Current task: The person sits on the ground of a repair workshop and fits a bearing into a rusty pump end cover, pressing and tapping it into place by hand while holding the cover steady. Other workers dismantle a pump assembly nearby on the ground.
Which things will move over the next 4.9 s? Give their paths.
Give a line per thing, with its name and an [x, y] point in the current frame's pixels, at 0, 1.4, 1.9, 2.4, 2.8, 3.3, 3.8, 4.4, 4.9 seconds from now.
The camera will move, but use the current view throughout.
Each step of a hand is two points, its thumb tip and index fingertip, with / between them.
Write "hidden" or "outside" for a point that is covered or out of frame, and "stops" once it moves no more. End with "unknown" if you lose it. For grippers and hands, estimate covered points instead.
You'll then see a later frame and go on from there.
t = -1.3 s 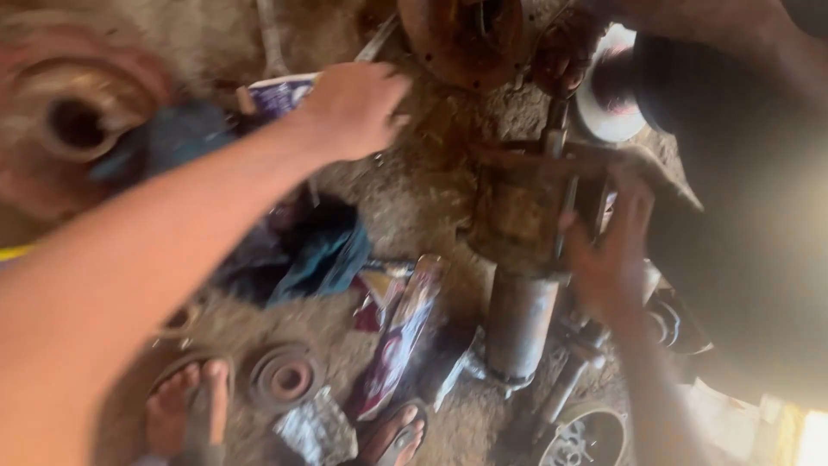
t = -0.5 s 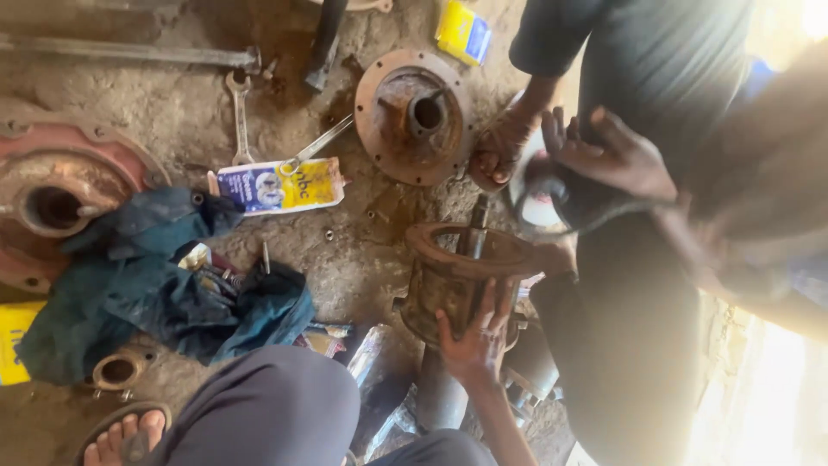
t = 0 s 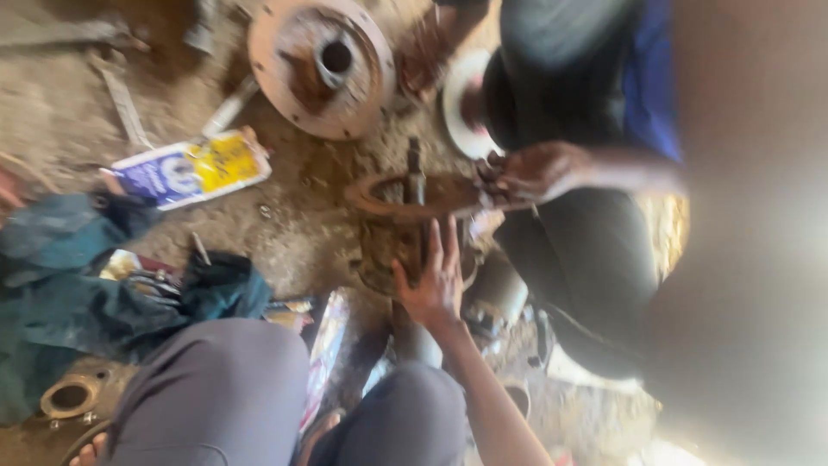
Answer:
left hand: [141, 416]/[138, 411] [83, 445]/[80, 439] outside [340, 359]/[340, 313] [311, 359]/[302, 298] [276, 309]/[261, 252] [277, 302]/[264, 238] [269, 296]/[257, 230] [269, 293]/[261, 231]
right hand: [396, 263]/[439, 220] [413, 283]/[446, 238] [501, 340]/[504, 326] [422, 404]/[429, 360] [428, 387]/[432, 346] [422, 391]/[424, 347] [422, 389]/[423, 347] [416, 387]/[419, 345] [414, 386]/[418, 342]

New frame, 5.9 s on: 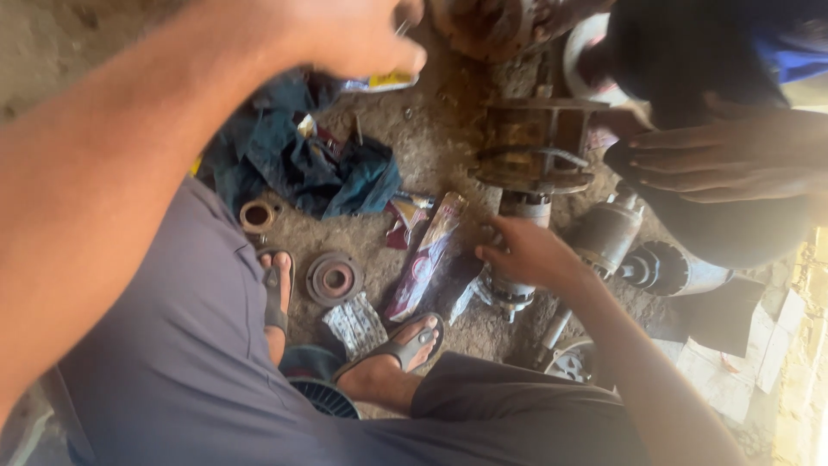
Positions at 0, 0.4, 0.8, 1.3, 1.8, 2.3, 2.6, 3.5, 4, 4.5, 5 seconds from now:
handful of steel bolts and nuts: hidden [399, 153] [366, 164] [447, 147] [506, 117] [543, 163] hidden hidden hidden [293, 256] [379, 242]
steel bolt: [358, 129] [358, 129] [358, 136] [436, 104] hidden hidden hidden hidden hidden hidden hidden
steel bolt: [260, 247] [260, 247] [260, 247] [260, 247] [260, 247] [260, 247] [260, 247] [260, 247] [269, 248] [278, 249] hidden
left hand: [412, 66]/[402, 20] [327, 129]/[323, 116] [341, 230]/[338, 215] [340, 244]/[340, 241] [315, 134]/[319, 116] [439, 101]/[401, 81] [400, 145]/[381, 101] [398, 81]/[368, 46] [437, 98]/[418, 56] [448, 108]/[421, 78] [496, 137]/[486, 89]
right hand: [480, 252]/[485, 224] [388, 155]/[399, 149] [359, 159]/[372, 151] [449, 130]/[445, 135] [524, 88]/[511, 95] [515, 177]/[532, 159] [362, 276]/[378, 232] [288, 252]/[295, 227] [256, 260]/[279, 250] [281, 263]/[297, 251] [387, 227]/[383, 226]

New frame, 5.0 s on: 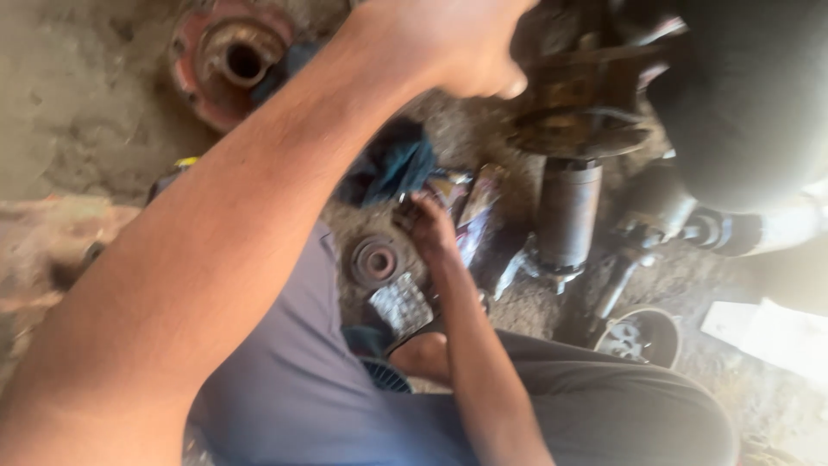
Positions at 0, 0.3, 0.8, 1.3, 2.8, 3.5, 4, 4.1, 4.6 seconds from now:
small round rusty bearing cover: [376, 261] [376, 261] [376, 261] [373, 266] [512, 276] [508, 268] [509, 272] [508, 268] [514, 273]
handful of steel bolts and nuts: [408, 207] [410, 218] hidden hidden [556, 257] [555, 205] [567, 222] [574, 212] [579, 194]
left hand: [508, 85]/[496, 35] [497, 78]/outside [469, 66]/outside [463, 66]/outside [492, 236]/[519, 241] [470, 221]/[529, 231] [475, 220]/[542, 231] [472, 219]/[539, 227] [487, 229]/[545, 230]
right hand: [414, 192]/[410, 191] [394, 199]/[395, 211] [377, 253]/[392, 234] [389, 264]/[393, 236] [526, 274]/[525, 242] [546, 215]/[532, 196] [572, 168]/[541, 170] [592, 158]/[554, 165] [648, 131]/[569, 150]

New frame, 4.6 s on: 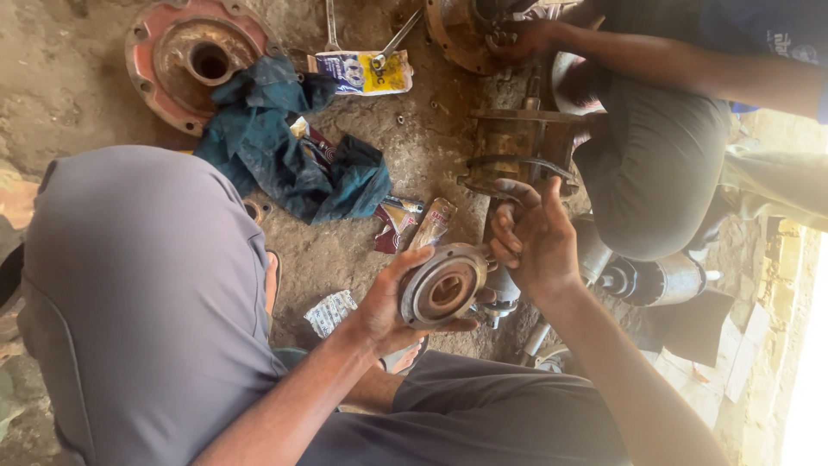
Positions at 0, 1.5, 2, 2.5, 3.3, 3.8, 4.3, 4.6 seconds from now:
small round rusty bearing cover: [444, 287] [386, 260] [384, 267] [398, 286] [392, 281] [388, 280] [392, 286] [395, 281]
handful of steel bolts and nuts: [506, 227] [445, 274] [436, 278] [445, 271] [427, 272] [399, 293] [421, 270] [421, 290]
left hand: [423, 247]/[475, 256] [343, 216]/[418, 217] [338, 224]/[407, 226] [361, 239]/[416, 248] [354, 236]/[408, 245] [347, 238]/[400, 244] [357, 242]/[409, 248] [362, 237]/[411, 245]
right hand: [562, 179]/[500, 188] [431, 287]/[435, 265] [423, 285]/[430, 267] [424, 278]/[428, 254] [413, 282]/[421, 255] [393, 305]/[392, 283] [406, 281]/[410, 257] [402, 306]/[397, 277]

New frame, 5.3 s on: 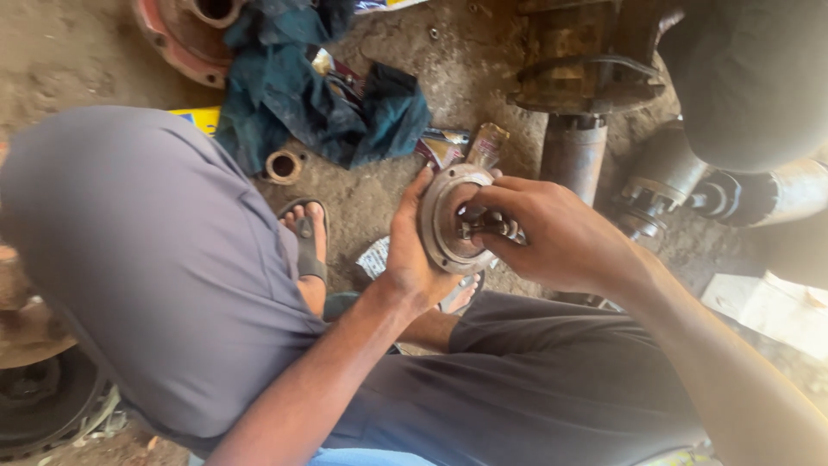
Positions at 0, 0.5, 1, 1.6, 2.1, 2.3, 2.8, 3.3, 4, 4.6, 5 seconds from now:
handful of steel bolts and nuts: [489, 224] [485, 215] [481, 218] [482, 217] [480, 220] [479, 219] [475, 216] [479, 211] stops
left hand: [423, 171]/[484, 175] [416, 172]/[482, 173] [416, 175]/[467, 180] [414, 176]/[476, 176] [413, 176]/[471, 178] [412, 176]/[469, 178] [410, 178]/[468, 178] [410, 178]/[466, 181] [411, 176]/[464, 180] [412, 172]/[469, 175] [411, 170]/[470, 172]
right hand: [482, 239]/[469, 213] [469, 233]/[468, 209] [467, 232]/[474, 198] [458, 234]/[468, 213] [465, 236]/[466, 210] [463, 235]/[462, 208] [460, 228]/[457, 211] [469, 225]/[463, 198] stops

